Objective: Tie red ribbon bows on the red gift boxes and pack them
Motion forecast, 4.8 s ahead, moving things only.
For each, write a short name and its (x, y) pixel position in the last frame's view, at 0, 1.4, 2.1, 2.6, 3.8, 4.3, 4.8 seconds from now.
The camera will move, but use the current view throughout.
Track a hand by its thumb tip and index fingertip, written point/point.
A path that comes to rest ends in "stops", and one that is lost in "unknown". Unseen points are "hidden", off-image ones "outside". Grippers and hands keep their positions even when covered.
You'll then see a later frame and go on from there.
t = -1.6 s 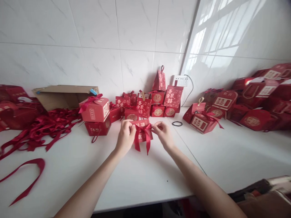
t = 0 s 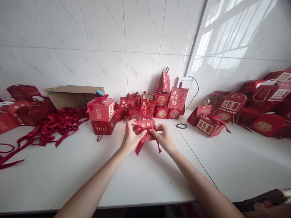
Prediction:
red gift box with gold characters and ribbon bow: (145, 130) (147, 130) (148, 130) (148, 134) (151, 131) (157, 130) (140, 125)
left hand: (144, 131)/(137, 125) (139, 127)/(139, 128) (141, 128)/(140, 129) (141, 127)/(140, 129) (143, 135)/(142, 137) (127, 126)/(128, 128) unknown
right hand: (150, 128)/(155, 129) (155, 126)/(161, 131) (150, 139)/(144, 132) (143, 150)/(146, 152) (148, 147)/(162, 119) (170, 121)/(153, 128) (143, 143)/(153, 106)

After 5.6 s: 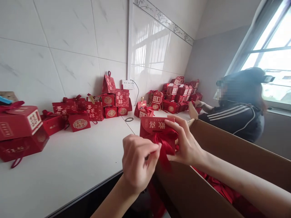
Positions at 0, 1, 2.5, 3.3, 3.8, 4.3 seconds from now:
red gift box with gold characters and ribbon bow: (157, 134) (194, 139) (206, 148) (240, 156) (280, 181) (276, 177)
left hand: (155, 146)/(157, 148) (204, 161)/(207, 161) (181, 140)/(183, 143) (181, 141)/(182, 148) (180, 142)/(180, 148) (179, 141)/(179, 148)
right hand: (159, 157)/(165, 120) (193, 161)/(204, 127) (220, 137)/(209, 143) (240, 161)/(246, 146) outside/(290, 180) outside/(281, 176)

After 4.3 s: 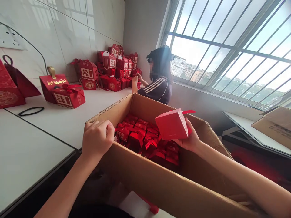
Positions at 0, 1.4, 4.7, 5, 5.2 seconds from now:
red gift box with gold characters and ribbon bow: (172, 125) (163, 151) hidden hidden hidden
right hand: (183, 119)/(174, 123) (165, 156)/(165, 142) unknown

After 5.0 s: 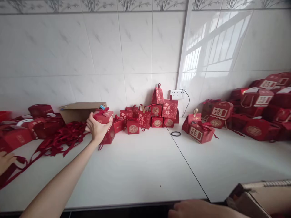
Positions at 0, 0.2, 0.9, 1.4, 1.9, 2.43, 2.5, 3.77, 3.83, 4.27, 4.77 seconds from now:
red gift box with gold characters and ribbon bow: (103, 118) (135, 118) (164, 142) (165, 150) (166, 147) (167, 146) (166, 146) (166, 140) (165, 138) (166, 138) (168, 135)
left hand: (113, 121)/(94, 113) (141, 130)/(122, 114) (155, 135)/(152, 130) (157, 141)/(159, 134) (163, 147)/(159, 134) (162, 146)/(157, 141) (161, 143)/(157, 143) (165, 148)/(162, 150) (167, 151)/(165, 153) (154, 137)/(152, 139) (153, 142)/(152, 143)
right hand: outside outside/(174, 214) (164, 143)/(173, 131) (176, 162)/(165, 133) (171, 149)/(177, 148) (174, 143)/(175, 148) (174, 143)/(176, 149) (172, 153)/(168, 128) (171, 151)/(169, 127) (171, 150)/(170, 126) (183, 125)/(169, 135)

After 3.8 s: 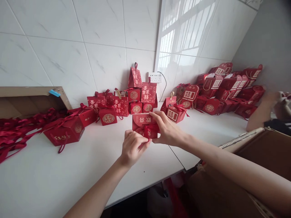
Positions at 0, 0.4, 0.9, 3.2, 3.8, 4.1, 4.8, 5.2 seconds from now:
red gift box with round gold emblem, bow and cord handle: (108, 116) (108, 116) (108, 116) (108, 116) (108, 116) (108, 116) (104, 113) (137, 139)
left hand: (148, 140)/(146, 142) (133, 127)/(130, 130) (133, 131)/(131, 133) unknown
right hand: (152, 138)/(149, 113) (152, 137)/(151, 112) (164, 109)/(149, 122) unknown

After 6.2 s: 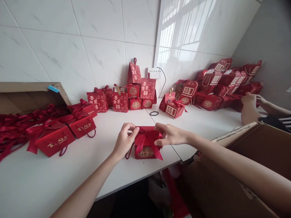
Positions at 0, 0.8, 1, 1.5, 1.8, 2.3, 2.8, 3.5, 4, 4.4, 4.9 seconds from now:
red gift box with round gold emblem, bow and cord handle: (147, 144) (147, 143) (146, 142) (146, 143) (146, 143) (147, 144) (148, 144) (146, 145) (144, 147) (142, 148) (147, 144)
left hand: (138, 128)/(136, 131) (136, 133)/(140, 127) (144, 132)/(147, 130) (146, 133)/(146, 135) (145, 133)/(145, 136) (146, 133)/(146, 136) (146, 133)/(145, 136) (141, 130)/(138, 131) unknown
right hand: (153, 141)/(159, 135) (156, 129)/(158, 127) (148, 156)/(150, 151) (145, 147)/(150, 152) (144, 150)/(149, 155) (150, 147)/(153, 142) (151, 129)/(157, 133) (150, 133)/(158, 137) unknown

